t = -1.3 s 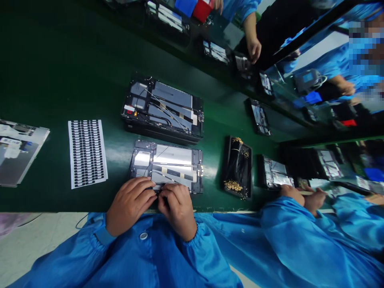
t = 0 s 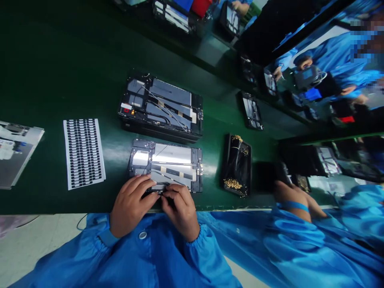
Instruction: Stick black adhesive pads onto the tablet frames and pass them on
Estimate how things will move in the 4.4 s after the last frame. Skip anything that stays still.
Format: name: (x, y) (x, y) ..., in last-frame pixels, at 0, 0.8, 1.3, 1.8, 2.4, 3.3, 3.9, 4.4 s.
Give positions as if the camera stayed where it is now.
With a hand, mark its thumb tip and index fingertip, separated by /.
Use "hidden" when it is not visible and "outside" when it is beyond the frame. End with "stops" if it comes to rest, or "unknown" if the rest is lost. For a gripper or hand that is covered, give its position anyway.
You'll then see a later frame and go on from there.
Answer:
black and silver tablet frame: (166, 167) (166, 167) (164, 173) (162, 173) (162, 173) (159, 168) stops
left hand: (154, 196)/(157, 196) (153, 196)/(157, 196) (133, 200)/(135, 199) (81, 184)/(81, 163) (86, 181)/(80, 160) (175, 198)/(175, 199) (177, 195)/(179, 195) (177, 194)/(180, 195)
right hand: (165, 197)/(162, 195) (166, 196)/(161, 194) (159, 208)/(155, 198) (94, 185)/(98, 188) (193, 184)/(188, 186) (184, 197)/(180, 195) (187, 198)/(184, 196) (188, 196)/(184, 195)

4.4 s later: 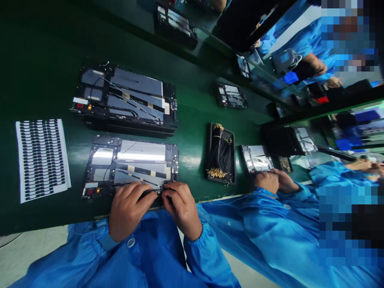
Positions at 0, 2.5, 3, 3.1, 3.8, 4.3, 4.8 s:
black and silver tablet frame: (132, 168) (126, 90) stops
black and silver tablet frame: (231, 95) (209, 78) (199, 78) (200, 72) (148, 197) (134, 177) (133, 173)
right hand: (165, 196)/(161, 194) (237, 77)/(238, 80) (223, 74)/(221, 79) (226, 67)/(223, 72) (191, 193)/(187, 172) (165, 184)/(175, 170) (44, 200)/(51, 201)

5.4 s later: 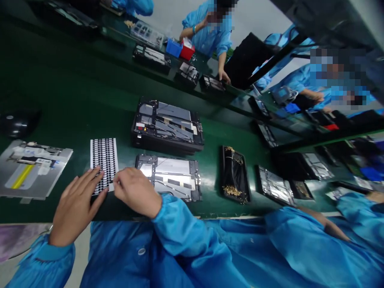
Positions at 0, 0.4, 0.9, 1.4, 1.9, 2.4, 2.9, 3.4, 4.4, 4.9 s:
left hand: (107, 191)/(106, 171) (131, 202)/(135, 195) (161, 205)/(164, 200) (158, 203)/(160, 199) (158, 203)/(160, 201) (161, 203)/(164, 203) (161, 204)/(163, 204) (104, 193)/(108, 178) (157, 203)/(161, 198) (186, 201)/(186, 201)
right hand: (118, 182)/(120, 183) (179, 208)/(175, 208) (179, 206)/(176, 206) (174, 206)/(170, 206) (166, 205)/(163, 204) (173, 205)/(169, 203) (170, 211)/(164, 203) (129, 202)/(127, 197) (199, 203)/(196, 203) (192, 203)/(189, 200)

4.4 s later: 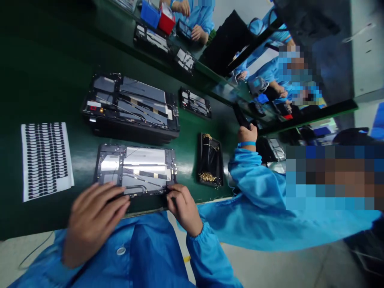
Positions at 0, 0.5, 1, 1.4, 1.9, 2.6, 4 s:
black and silver tablet frame: (136, 171) (137, 173) (136, 172) (137, 172) (137, 172) (136, 172) (139, 179)
left hand: (120, 204)/(126, 198) (156, 196)/(158, 197) (160, 196)/(161, 196) (160, 194)/(162, 194) (162, 192)/(161, 194) (143, 200)/(144, 197) (105, 202)/(93, 178)
right hand: (171, 196)/(168, 196) (165, 196)/(162, 194) (169, 197)/(166, 194) (169, 194)/(166, 193) (169, 200)/(167, 191) (164, 201)/(161, 193) (181, 192)/(177, 179)

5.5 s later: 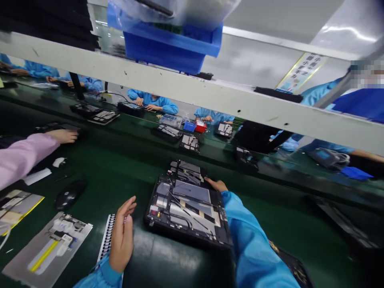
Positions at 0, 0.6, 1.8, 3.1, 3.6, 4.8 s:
black and silver tablet frame: hidden (183, 167) outside outside outside outside
left hand: (128, 216)/(130, 200) (133, 214)/(134, 200) outside outside/(120, 257) outside/(119, 266) outside

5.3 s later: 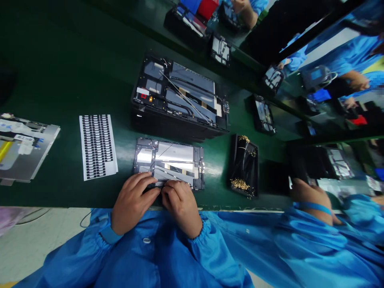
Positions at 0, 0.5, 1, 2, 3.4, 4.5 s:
left hand: (155, 193)/(159, 192) (159, 191)/(160, 190) (160, 191)/(161, 190) (90, 179)/(97, 160) (182, 193)/(185, 186) (179, 193)/(180, 193)
right hand: (164, 192)/(161, 192) (169, 193)/(167, 191) (169, 198)/(164, 188) (105, 168)/(108, 170) (199, 195)/(196, 194) (191, 196)/(188, 194)

